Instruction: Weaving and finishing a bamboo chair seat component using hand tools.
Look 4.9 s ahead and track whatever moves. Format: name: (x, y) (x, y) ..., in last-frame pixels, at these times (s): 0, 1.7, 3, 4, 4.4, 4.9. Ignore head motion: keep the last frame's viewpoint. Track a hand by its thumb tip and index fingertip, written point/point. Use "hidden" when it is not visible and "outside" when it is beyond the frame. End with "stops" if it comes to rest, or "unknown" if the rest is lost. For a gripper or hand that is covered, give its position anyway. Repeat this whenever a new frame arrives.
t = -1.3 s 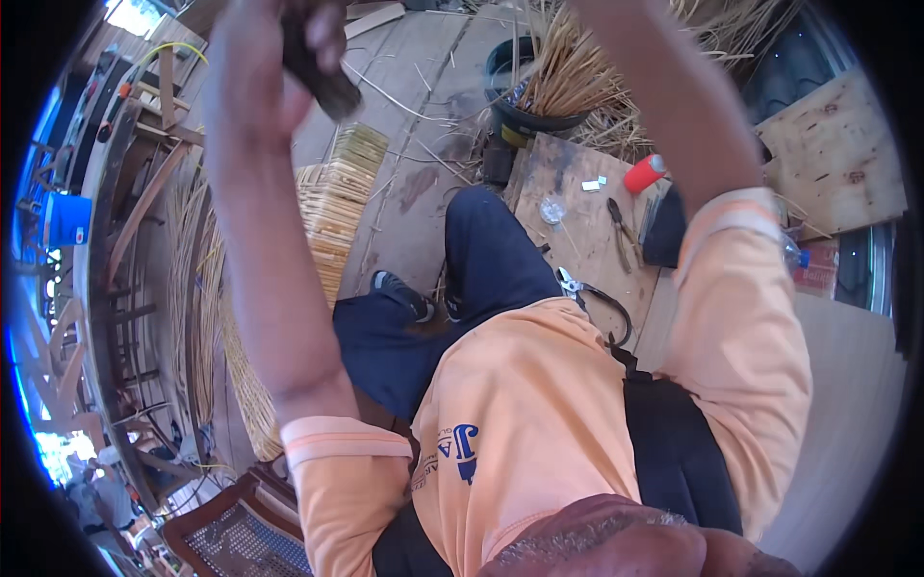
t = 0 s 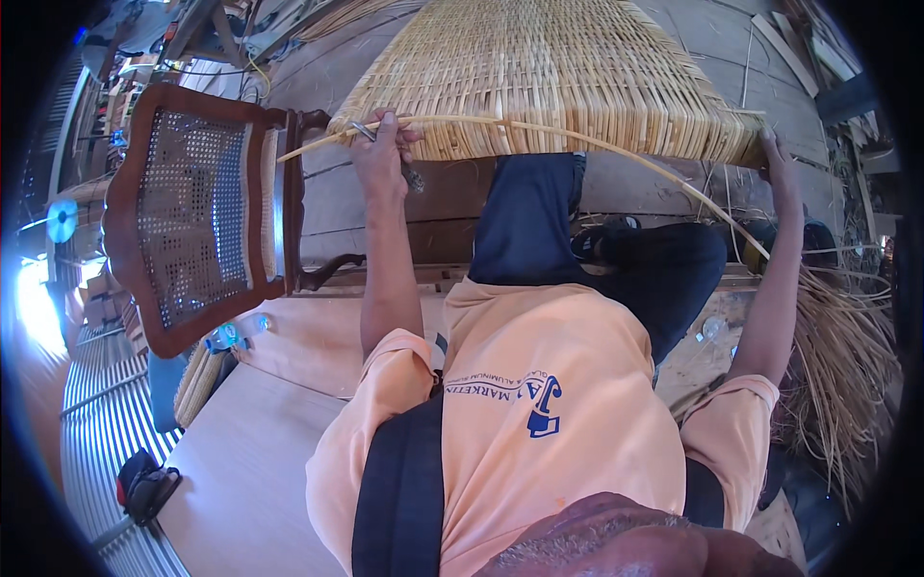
woven cane seat panel: (534, 84) (604, 110) (604, 110) (604, 110) (582, 78) (523, 97)
dark-handled knife: (393, 156) (659, 265) (657, 255) (663, 205) (634, 217) (601, 232)
long cane strip: (577, 137) (685, 269) (675, 274) (683, 230) (744, 120) (747, 132)
black-handled shears: hidden (642, 368) (673, 316) (681, 374) stops
left hand: (389, 114)/(392, 114) (683, 277)/(684, 274) (670, 272)/(671, 271) (679, 222)/(685, 211) (575, 92)/(557, 84) (517, 137)/(501, 117)
right hand: (767, 132)/(763, 138) (632, 387)/(654, 385) (659, 335)/(660, 321) (686, 250)/(689, 226) (747, 127)/(739, 119) (735, 138)/(735, 126)

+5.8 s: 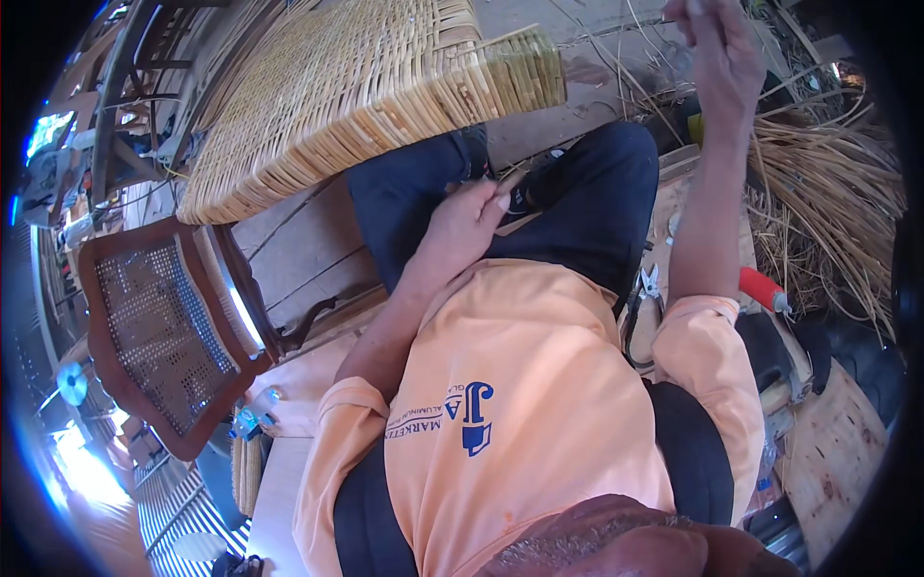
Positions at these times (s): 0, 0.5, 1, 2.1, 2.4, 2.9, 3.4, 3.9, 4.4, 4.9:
dark-handled knife: (481, 177) (519, 125) (531, 108) (525, 117) (565, 189) (539, 189) (455, 161) hidden hidden hidden
long cane strip: (579, 36) (599, 75) (586, 86) hidden hidden hidden hidden hidden hidden hidden
left hand: (504, 200)/(499, 200) (525, 134)/(524, 143) (530, 124)/(526, 119) (553, 121)/(554, 125) (559, 108)/(560, 113) (554, 102)/(562, 110) (531, 103)/(515, 117) (534, 106)/(495, 114) (533, 111)/(504, 111) (520, 81)/(495, 76)
right hand: (697, 14)/outside (616, 93)/(610, 86) (604, 106)/(599, 94) (585, 58)/(570, 55) (579, 49)/(556, 49) (570, 50)/(552, 50) (581, 53)/(565, 51) (605, 86)/(600, 85) (581, 73)/(584, 72) (587, 61)/(591, 56)

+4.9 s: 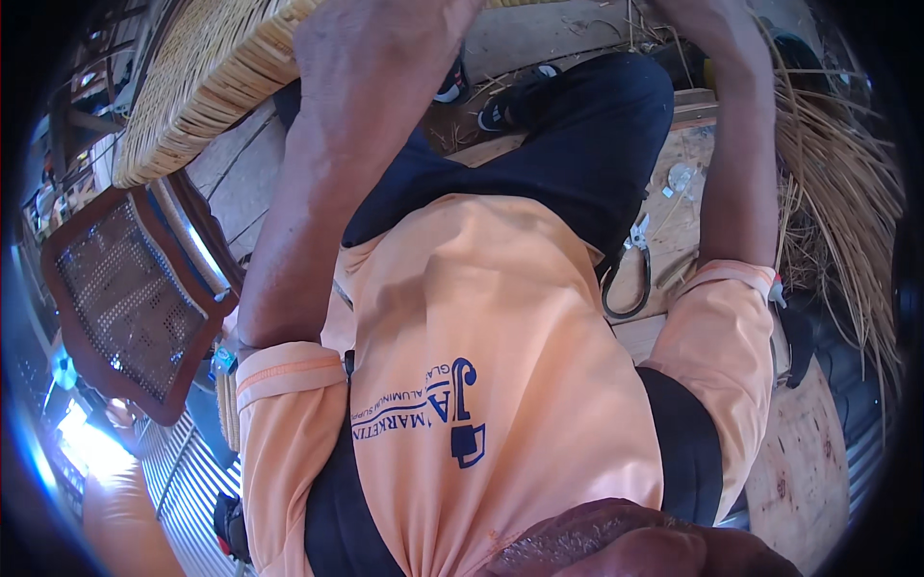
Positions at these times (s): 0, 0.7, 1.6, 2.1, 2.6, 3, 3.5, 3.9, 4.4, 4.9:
dark-handled knife: hidden (270, 129) (516, 83) (482, 96) (499, 114) (432, 79) (443, 55) (453, 35) (466, 10) (506, 98)
long cane strip: hidden (397, 78) outside (614, 7) (603, 16) (617, 7) outside outside outside outside
left hand: outside (327, 135)/(315, 141) (527, 18)/(538, 40) outside/(516, 29) (507, 2)/(527, 32) outside/(501, 27) outside/(442, 11) outside/(447, 7) (486, 18)/(472, 26) (515, 9)/(534, 28)
right hand: outside (505, 62)/(492, 12) (684, 0)/outside outside outside outside outside outside outside outside

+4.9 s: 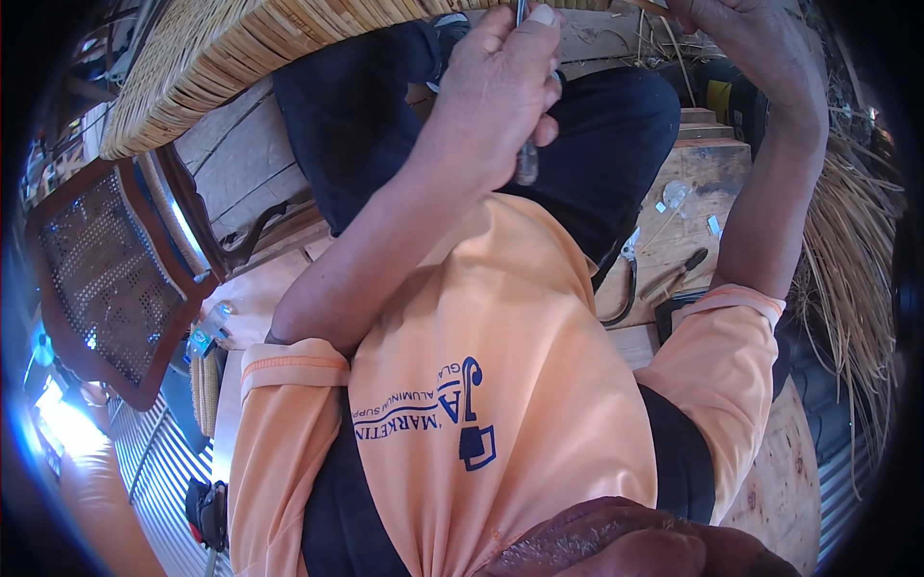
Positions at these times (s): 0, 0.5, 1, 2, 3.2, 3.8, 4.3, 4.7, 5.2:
dark-handled knife: (525, 101) (421, 108) (436, 110) hidden (500, 91) (436, 137) hidden hidden hidden
long cane strip: (650, 7) (656, 4) (652, 2) hidden (644, 6) (673, 11) (652, 4) hidden hidden
left hand: (549, 12)/(563, 34) outside/(501, 48) outside/(494, 61) (514, 2)/(461, 2) (528, 22)/(521, 53) (513, 1)/(508, 36) outside/(450, 5) outside/(440, 4) outside/(450, 4)

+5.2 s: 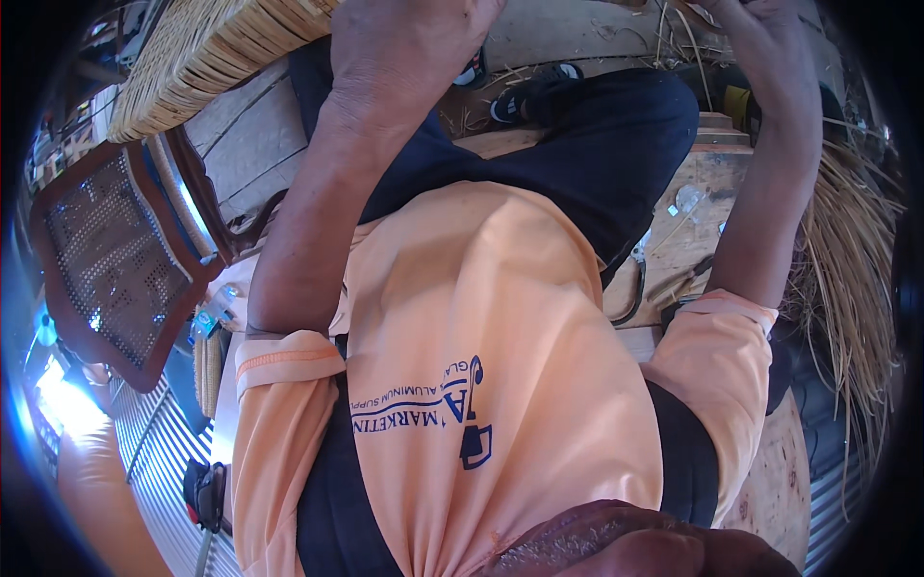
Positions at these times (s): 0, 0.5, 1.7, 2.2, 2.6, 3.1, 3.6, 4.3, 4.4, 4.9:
woven cane seat panel: (217, 46) (217, 46) (217, 46) (217, 46) (217, 46) (217, 46) (217, 46) outside outside (205, 13)
dark-handled knife: hidden hidden hidden hidden hidden hidden hidden outside outside (229, 4)
long cane strip: hidden hidden hidden hidden outside (709, 5) outside outside outside (697, 81)
left hand: outside outside/(453, 8) outside/(474, 4) outside/(464, 1) outside/(465, 8) outside/(474, 8) outside/(475, 10) outside outside (241, 9)/outside
right hand: outside outside outside outside outside outside outside outside outside (712, 1)/outside

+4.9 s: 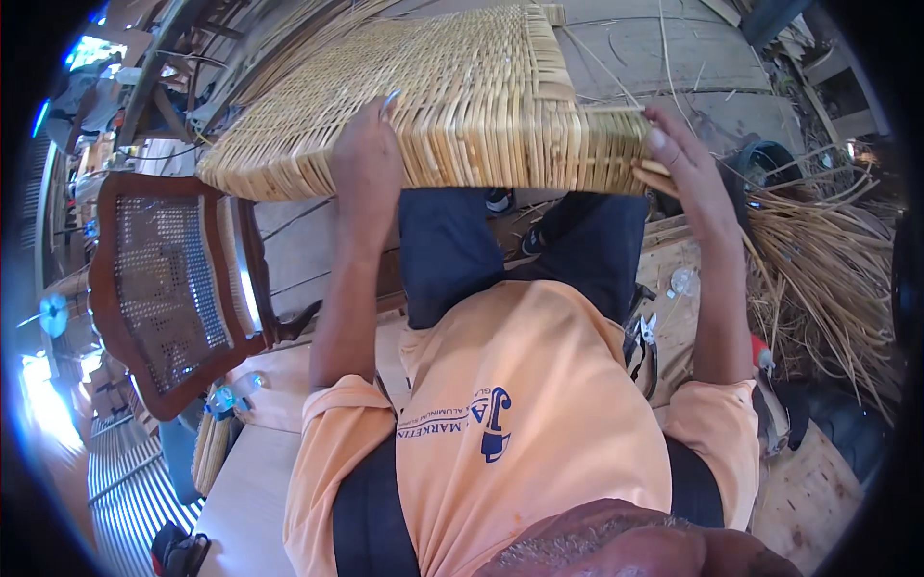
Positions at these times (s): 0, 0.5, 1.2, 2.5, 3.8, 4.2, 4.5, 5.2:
woven cane seat panel: (433, 108) (396, 125) (405, 130) (431, 144) (390, 168) (395, 148) (391, 135) (391, 135)
dark-handled knife: (387, 107) (416, 105) (408, 90) (438, 126) (490, 177) (532, 184) (554, 187) (459, 176)
long cane strip: (655, 176) (657, 181) (651, 164) (638, 183) (635, 197) (643, 199) (659, 193) (656, 197)
left hand: (396, 115)/(394, 108) (411, 116)/(410, 101) (405, 102)/(403, 86) (449, 143)/(448, 124) (542, 192)/(532, 181) (512, 186)/(513, 167) (542, 187)/(528, 177) (440, 161)/(444, 151)
right hand: (652, 126)/(642, 112) (657, 142)/(653, 119) (659, 155)/(665, 168) (651, 180)/(661, 180) (653, 200)/(653, 209) (623, 210)/(649, 208) (641, 201)/(663, 200) (658, 208)/(667, 197)

